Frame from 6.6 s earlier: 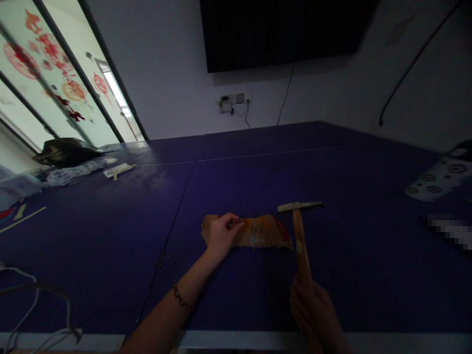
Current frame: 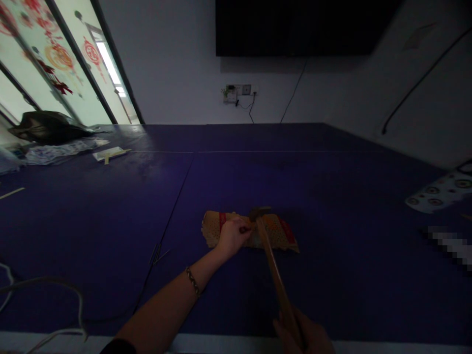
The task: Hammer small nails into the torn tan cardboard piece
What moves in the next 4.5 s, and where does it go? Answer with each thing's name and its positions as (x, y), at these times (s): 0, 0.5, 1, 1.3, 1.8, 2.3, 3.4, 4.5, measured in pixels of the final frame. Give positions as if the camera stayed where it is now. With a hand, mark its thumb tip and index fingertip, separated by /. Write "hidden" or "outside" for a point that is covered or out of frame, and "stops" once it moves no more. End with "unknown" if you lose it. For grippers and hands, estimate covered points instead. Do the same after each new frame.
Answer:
wooden-handled hammer: hidden hidden hidden (309, 254) (311, 254) (309, 254) (297, 251) (293, 250)
small metal nail: hidden hidden hidden hidden hidden (165, 251) (242, 218) (245, 224)
left hand: (249, 233)/(251, 234) (249, 233)/(251, 234) (249, 233)/(252, 232) (249, 232)/(252, 229) (229, 232)/(233, 226) (159, 257)/(162, 260) (240, 218)/(242, 221) (245, 226)/(247, 230)

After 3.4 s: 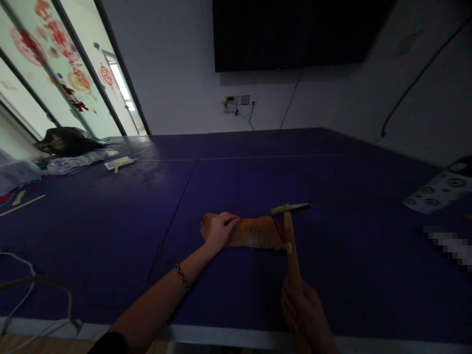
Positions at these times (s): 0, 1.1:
left hand: (238, 219)/(240, 222) (243, 227)/(245, 232)

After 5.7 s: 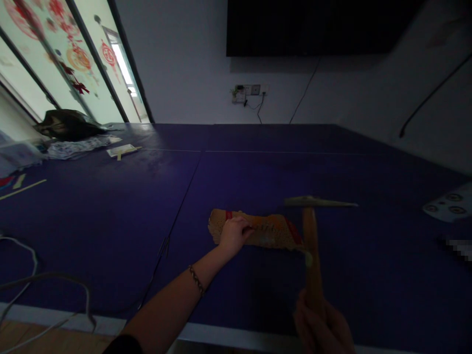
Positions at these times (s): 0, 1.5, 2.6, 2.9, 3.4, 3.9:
wooden-handled hammer: (312, 258) (320, 256) (319, 257) (317, 255) (298, 253) (299, 252)
small metal nail: hidden (157, 253) (151, 249) (187, 231) (244, 221) (245, 225)
left hand: (253, 231)/(253, 228) (156, 252)/(157, 253) (153, 248)/(153, 250) (188, 232)/(186, 226) (243, 221)/(241, 225) (245, 228)/(247, 229)
right hand: (302, 305)/(304, 297) (312, 285)/(314, 305) (309, 283)/(312, 300) (303, 285)/(305, 302) (291, 285)/(293, 299) (291, 285)/(294, 301)

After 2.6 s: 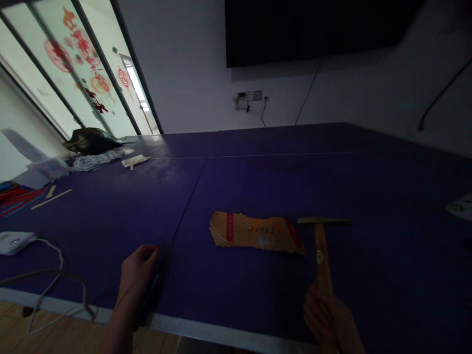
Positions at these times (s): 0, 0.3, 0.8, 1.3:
wooden-handled hammer: (322, 260) (319, 258) (299, 256) (300, 254)
small metal nail: (157, 250) (189, 233) (246, 224) (247, 228)
left hand: (159, 249)/(159, 252) (189, 234)/(188, 228) (244, 224)/(243, 228) (247, 231)/(249, 232)
right hand: (311, 287)/(315, 306) (304, 288)/(308, 307) (291, 288)/(295, 303) (291, 288)/(296, 305)

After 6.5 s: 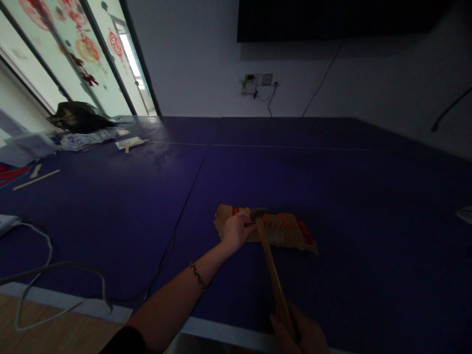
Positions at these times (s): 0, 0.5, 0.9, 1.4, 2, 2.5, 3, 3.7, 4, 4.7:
wooden-handled hammer: hidden (300, 260) (323, 253) (314, 252) (308, 250) stops
small metal nail: hidden hidden hidden hidden (172, 239) (177, 234) (182, 231) (186, 217) (227, 213) (248, 221)
left hand: (256, 225)/(255, 227) (259, 226)/(258, 227) (257, 228)/(255, 220) (209, 227)/(211, 227) (171, 242)/(171, 245) (177, 240)/(176, 244) (179, 239)/(178, 238) (188, 220)/(189, 221) (228, 218)/(231, 215) (248, 222)/(246, 226)

